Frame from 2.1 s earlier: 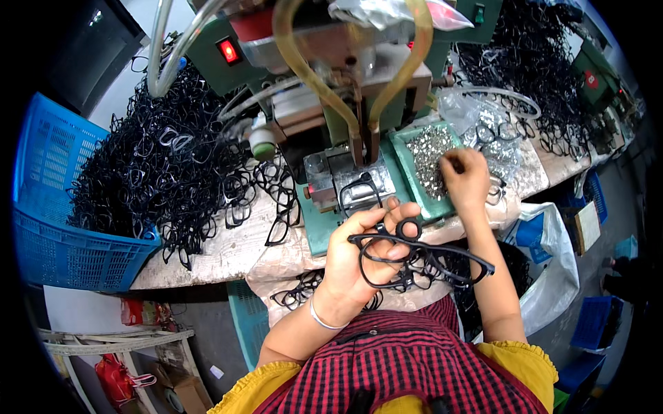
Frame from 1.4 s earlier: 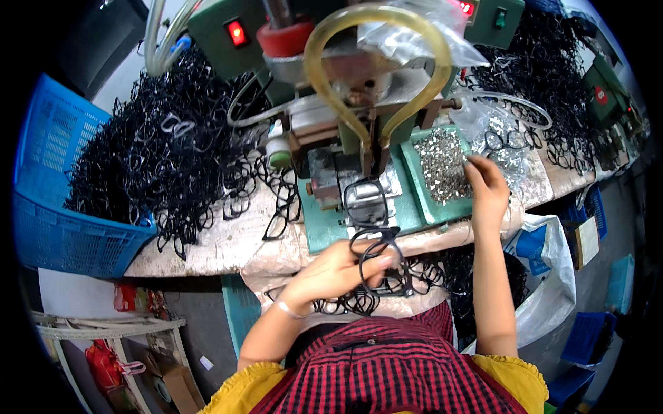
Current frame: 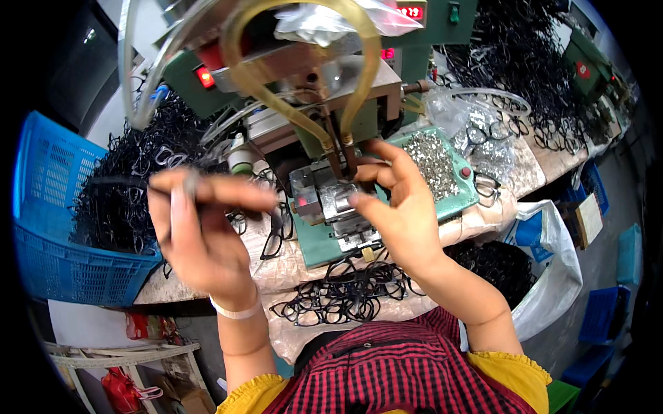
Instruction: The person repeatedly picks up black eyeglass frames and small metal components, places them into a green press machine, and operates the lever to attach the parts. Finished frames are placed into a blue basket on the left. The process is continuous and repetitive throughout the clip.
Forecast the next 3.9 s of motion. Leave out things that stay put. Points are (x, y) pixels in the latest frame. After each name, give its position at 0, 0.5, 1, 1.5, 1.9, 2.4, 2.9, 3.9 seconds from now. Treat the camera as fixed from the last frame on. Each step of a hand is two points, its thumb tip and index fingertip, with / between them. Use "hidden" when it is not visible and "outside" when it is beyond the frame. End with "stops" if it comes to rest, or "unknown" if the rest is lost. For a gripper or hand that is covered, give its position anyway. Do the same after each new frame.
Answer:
black eyeglass frame: (171, 188) (347, 239) (344, 235) (344, 239) (349, 241) (349, 241) (349, 241) hidden
black eyeglass frame: hidden hidden hidden hidden hidden hidden (186, 170) (220, 171)
left hand: (174, 193)/(201, 172) (355, 226)/(371, 233) (348, 214)/(372, 226) (309, 246)/(333, 239) (282, 229)/(287, 223) (254, 196)/(251, 192) (190, 182)/(196, 180) (200, 189)/(204, 188)
right hand: (354, 197)/(367, 145) (437, 149)/(440, 134) (433, 22)/(441, 5) (409, 19)/(413, 20) (422, 28)/(429, 19) (420, 173)/(424, 167) (421, 165)/(421, 159) (357, 183)/(369, 135)

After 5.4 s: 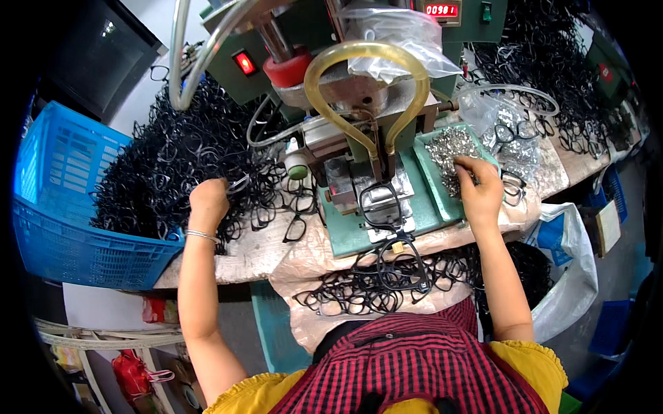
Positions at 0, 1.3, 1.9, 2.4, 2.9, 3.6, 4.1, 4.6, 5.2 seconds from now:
translucent grey eyeglass frame: (234, 186) (392, 251) hidden hidden (390, 230) (390, 230) hidden hidden hidden
black eyeglass frame: hidden hidden hidden hidden hidden (232, 176) (391, 275) (391, 272) hidden
black eyeglass frame: hidden hidden hidden hidden hidden hidden (381, 219) (381, 230) (392, 232)
left hand: (219, 194)/(223, 188) (383, 249)/(395, 241) (339, 200)/(328, 189) (297, 180)/(295, 178) (255, 185)/(260, 178) (237, 173)/(233, 170) (384, 222)/(403, 240) (376, 207)/(411, 220) (473, 285)/(473, 282)
right hand: (463, 168)/(461, 161) (442, 168)/(442, 150) unknown

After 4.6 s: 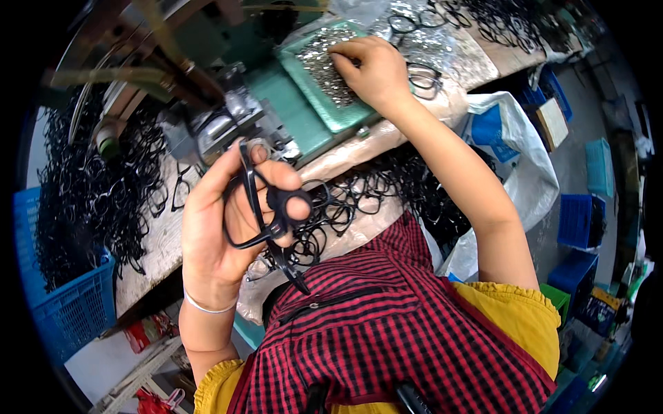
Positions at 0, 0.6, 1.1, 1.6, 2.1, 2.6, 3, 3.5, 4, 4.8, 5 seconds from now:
black eyeglass frame: hidden hidden hidden (136, 228) (247, 169) (249, 172) (249, 172) (249, 172) (249, 172) hidden hidden
black eyeglass frame: hidden hidden hidden hidden hidden hidden hidden (140, 179) (112, 197) (254, 173) (252, 167)
left hand: (224, 144)/(265, 146) (408, 199)/(408, 195) (212, 243)/(212, 223) (126, 207)/(122, 196) (244, 127)/(264, 131) (216, 228)/(234, 214) (159, 169)/(146, 182) (133, 177)/(138, 177) (101, 204)/(105, 189) (251, 198)/(257, 182) (284, 329)/(298, 333)
right hand: (339, 56)/(338, 50) (332, 56)/(329, 47) (363, 96)/(358, 87) (235, 97)/(241, 51) (344, 72)/(346, 59) (356, 62)/(355, 53) (332, 65)/(329, 56) (372, 101)/(367, 92) (237, 94)/(246, 50) (350, 69)/(349, 62) (364, 60)/(364, 54)

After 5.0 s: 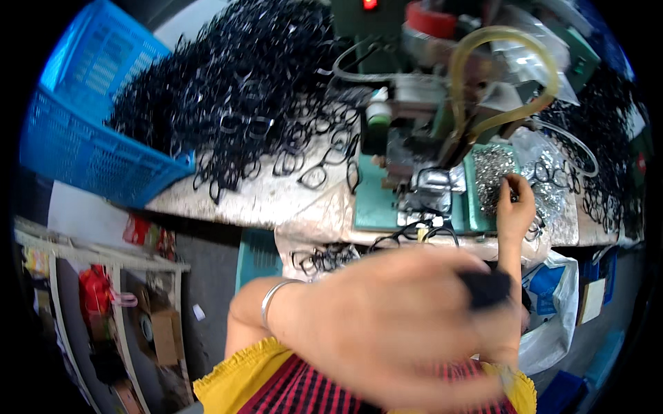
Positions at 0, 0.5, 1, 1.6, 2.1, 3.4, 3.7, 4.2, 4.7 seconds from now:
black eyeglass frame: hidden hidden (292, 152) (346, 198) (432, 226) (422, 220) (422, 220) hidden hidden
black eyeglass frame: hidden hidden hidden hidden hidden (299, 163) (307, 168) (409, 229) (413, 217)
left hand: (439, 331)/(464, 331) (314, 166)/(315, 152) (299, 148)/(301, 145) (339, 236)/(345, 229) (420, 234)/(438, 225) (289, 152)/(295, 146) (299, 163)/(299, 156) (409, 218)/(415, 216) (410, 226)/(418, 220)
right hand: (504, 182)/(506, 178) (489, 178)/(489, 171) (484, 192)/(488, 181) (445, 174)/(463, 138) (488, 187)/(492, 182) (474, 183)/(478, 168) (448, 165)/(465, 141) (458, 176)/(468, 142) (465, 175)/(470, 166)

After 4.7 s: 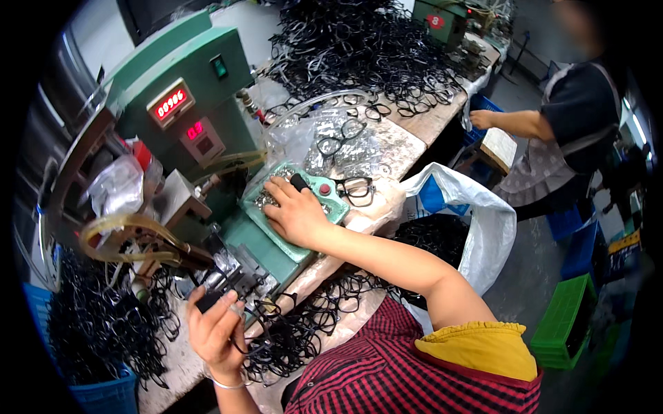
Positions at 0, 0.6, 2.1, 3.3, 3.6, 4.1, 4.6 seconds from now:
black eyeglass frame: hidden hidden (234, 324) (227, 299) (227, 299) (227, 299) hidden
black eyeglass frame: hidden hidden hidden hidden hidden (189, 274) (168, 308)
left hand: (243, 314)/(239, 308) (164, 285)/(159, 266) (229, 325)/(226, 315) unknown
right hand: (274, 220)/(271, 209) (250, 196)/(250, 190) (260, 231)/(252, 212) (293, 198)/(292, 192) (311, 197)/(309, 190) (233, 242)/(230, 213) (245, 262)/(229, 226)

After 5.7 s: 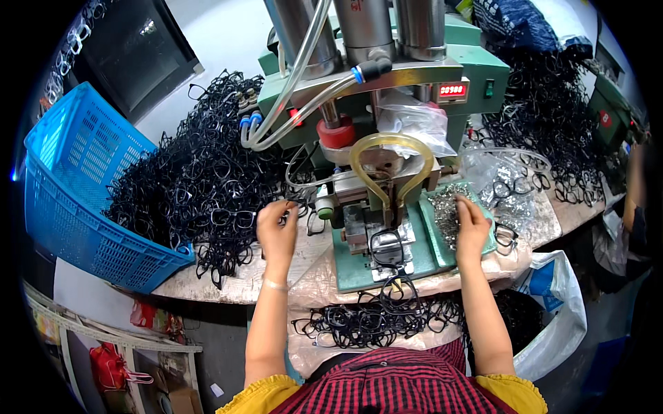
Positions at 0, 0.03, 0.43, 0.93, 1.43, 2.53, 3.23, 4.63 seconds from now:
black eyeglass frame: hidden hidden hidden (290, 237) (307, 206) (308, 237) (311, 249) (398, 269)
left hand: (286, 215)/(282, 213) (298, 213)/(294, 210) (278, 223)/(282, 222) (279, 226)/(281, 224) (318, 216)/(316, 204) (308, 239)/(312, 230) (311, 247)/(310, 238) (388, 286)/(403, 278)
right hand: (465, 208)/(463, 200) (460, 206)/(460, 198) (484, 239)/(486, 232) (415, 222)/(423, 203) (395, 225)/(408, 198) (457, 216)/(459, 214) (411, 222)/(416, 199) (463, 222)/(468, 216)

